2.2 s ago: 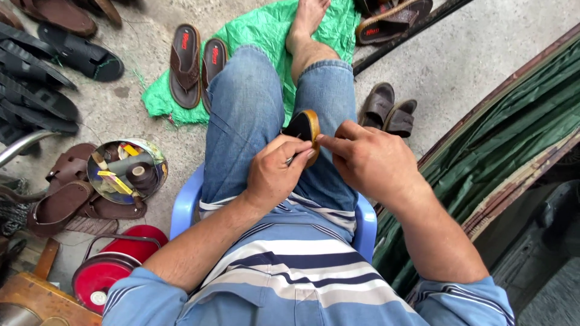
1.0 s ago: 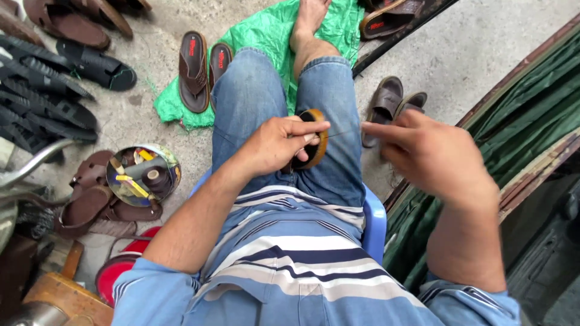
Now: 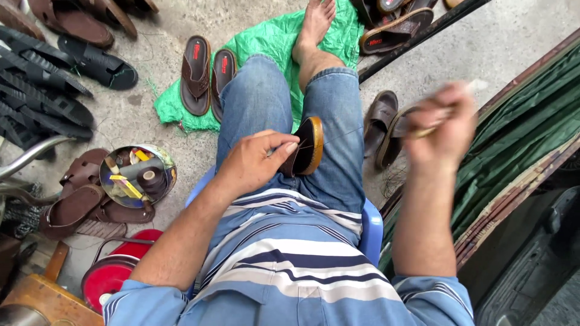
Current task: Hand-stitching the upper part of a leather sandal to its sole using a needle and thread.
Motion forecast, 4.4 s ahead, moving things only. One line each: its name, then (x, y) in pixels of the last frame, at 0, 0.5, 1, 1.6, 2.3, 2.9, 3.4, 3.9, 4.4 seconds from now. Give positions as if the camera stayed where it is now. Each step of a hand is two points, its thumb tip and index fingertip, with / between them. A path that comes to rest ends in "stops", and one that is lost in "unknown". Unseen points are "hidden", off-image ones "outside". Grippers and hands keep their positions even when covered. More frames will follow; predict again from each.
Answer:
brown leather sandal with tan sole: (304, 147) (307, 146) (311, 136) (308, 143) (311, 135) (319, 146) (314, 149) (307, 144) (308, 146)
stitching awl with brass handle: (426, 129) (351, 147) (353, 154) (323, 140) (324, 138) (330, 139) (369, 143) (346, 149) (441, 103)
thin dark stitching thread: (305, 145) (302, 147) (304, 146) (307, 145) hidden hidden (333, 142) (301, 144) (308, 140)
left hand: (292, 147)/(299, 140) (287, 165)/(296, 158) (319, 160)/(321, 139) (309, 153)/(310, 135) (315, 149)/(319, 143) (311, 141)/(326, 120) (311, 140)/(325, 122) (296, 163)/(302, 119) (293, 149)/(299, 141)
right hand: (450, 86)/(443, 98) (332, 145)/(329, 141) (332, 153)/(331, 148) (341, 152)/(325, 141) (336, 147)/(326, 137) (337, 151)/(330, 139) (339, 144)/(338, 138) (332, 151)/(327, 154) (421, 75)/(443, 62)

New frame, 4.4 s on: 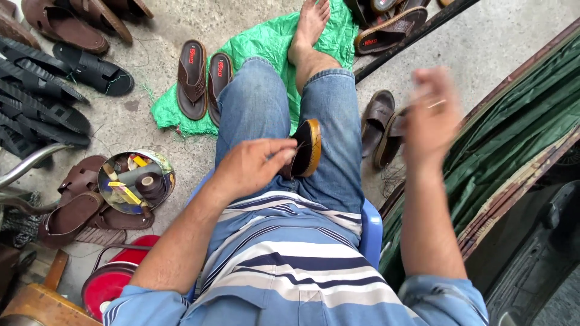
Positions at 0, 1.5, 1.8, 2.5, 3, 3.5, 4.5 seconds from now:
brown leather sandal with tan sole: (304, 149) (307, 134) (302, 139) (307, 133) (309, 138) (313, 132) (303, 133)
stitching awl with brass handle: (435, 104) (352, 165) (345, 148) (329, 145) (331, 143) (330, 145) (313, 152)
thin dark stitching thread: (304, 143) (327, 165) (299, 142) (305, 147) (310, 152) (248, 125) (296, 142)
left hand: (289, 152)/(295, 143) (323, 167)/(327, 153) (177, 118)/(169, 121) (322, 152)/(324, 149) (297, 158)/(297, 157) (316, 150)/(335, 131) (297, 152)/(299, 121)
right hand: (415, 77)/(436, 64) (335, 166)/(336, 157) (360, 164)/(349, 149) (348, 159)/(330, 146) (345, 159)/(333, 148) (346, 166)/(331, 148) (309, 155)/(309, 147)

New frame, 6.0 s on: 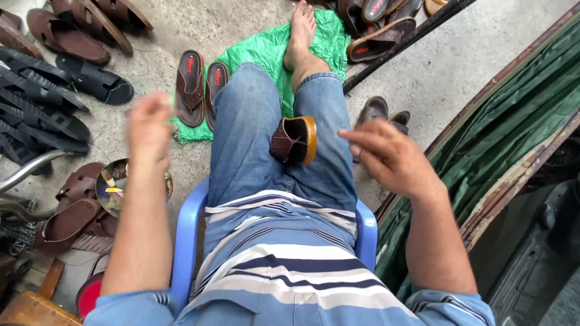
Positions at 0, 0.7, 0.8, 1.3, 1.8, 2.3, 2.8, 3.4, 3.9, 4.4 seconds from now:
brown leather sandal with tan sole: (295, 140) (300, 130) (302, 130) (299, 130) (303, 133) (292, 128) (295, 141) (297, 136) (298, 138) (296, 141)
stitching awl with brass handle: (343, 135) (319, 139) (323, 142) (320, 141) (329, 153) (333, 151) (316, 154) (318, 150) (329, 153) (349, 157)
thin dark stitching thread: (292, 140) (237, 117) (236, 127) (234, 130) (243, 137) hidden hidden hidden (232, 137) (321, 156)
left hand: (177, 103)/(175, 95) (311, 150)/(311, 146) (316, 150)/(317, 146) (315, 152)/(316, 147) (319, 159)/(328, 153) (308, 157)/(322, 135) (301, 166)/(297, 157) (311, 159)/(305, 150) (310, 153)/(326, 138) (299, 166)/(305, 129)
right hand: (353, 146)/(340, 134) (338, 151)/(319, 140) (338, 151)/(321, 142) (331, 151)/(321, 144) (340, 164)/(329, 155) (354, 168)/(336, 154) (336, 166)/(319, 156) (327, 155)/(323, 152) (357, 168)/(339, 151) (329, 161)/(327, 160)

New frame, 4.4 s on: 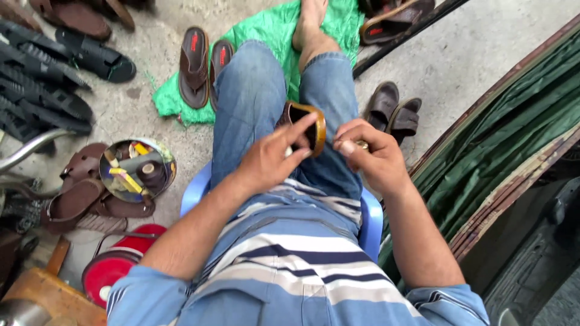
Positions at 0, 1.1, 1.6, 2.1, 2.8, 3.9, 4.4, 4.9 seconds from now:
brown leather sandal with tan sole: (304, 127) (291, 124) (303, 128) (298, 130) (302, 120) (309, 143) (304, 141) (296, 136)
stitching awl with brass handle: (360, 145) (359, 142) (360, 147) (323, 136) (328, 135) (327, 158) (354, 161) (317, 159)
thin dark stitching thread: (330, 143) (321, 142) (327, 150) (297, 137) (236, 146) (241, 144) (331, 158) (240, 144)
left hand: (306, 153)/(314, 114) (284, 192)/(297, 185) (313, 152)/(316, 130) (209, 97)/(207, 101) (322, 146)/(322, 142) (307, 164)/(322, 129) (303, 169)/(312, 144) (303, 170)/(300, 156)
right hand: (338, 149)/(336, 148) (332, 144)/(330, 138) (336, 147)/(334, 143) (343, 146)/(326, 135) (340, 147)/(329, 139) (336, 170)/(328, 160) (363, 181)/(353, 159) (340, 173)/(319, 160)

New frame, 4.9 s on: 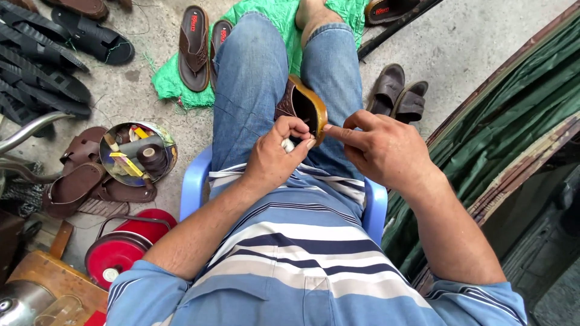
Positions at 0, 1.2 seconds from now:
stitching awl with brass handle: (324, 131) (349, 139)
left hand: (308, 144)/(305, 129) (317, 126)/(334, 111)
right hand: (347, 145)/(326, 132) (347, 149)/(347, 118)

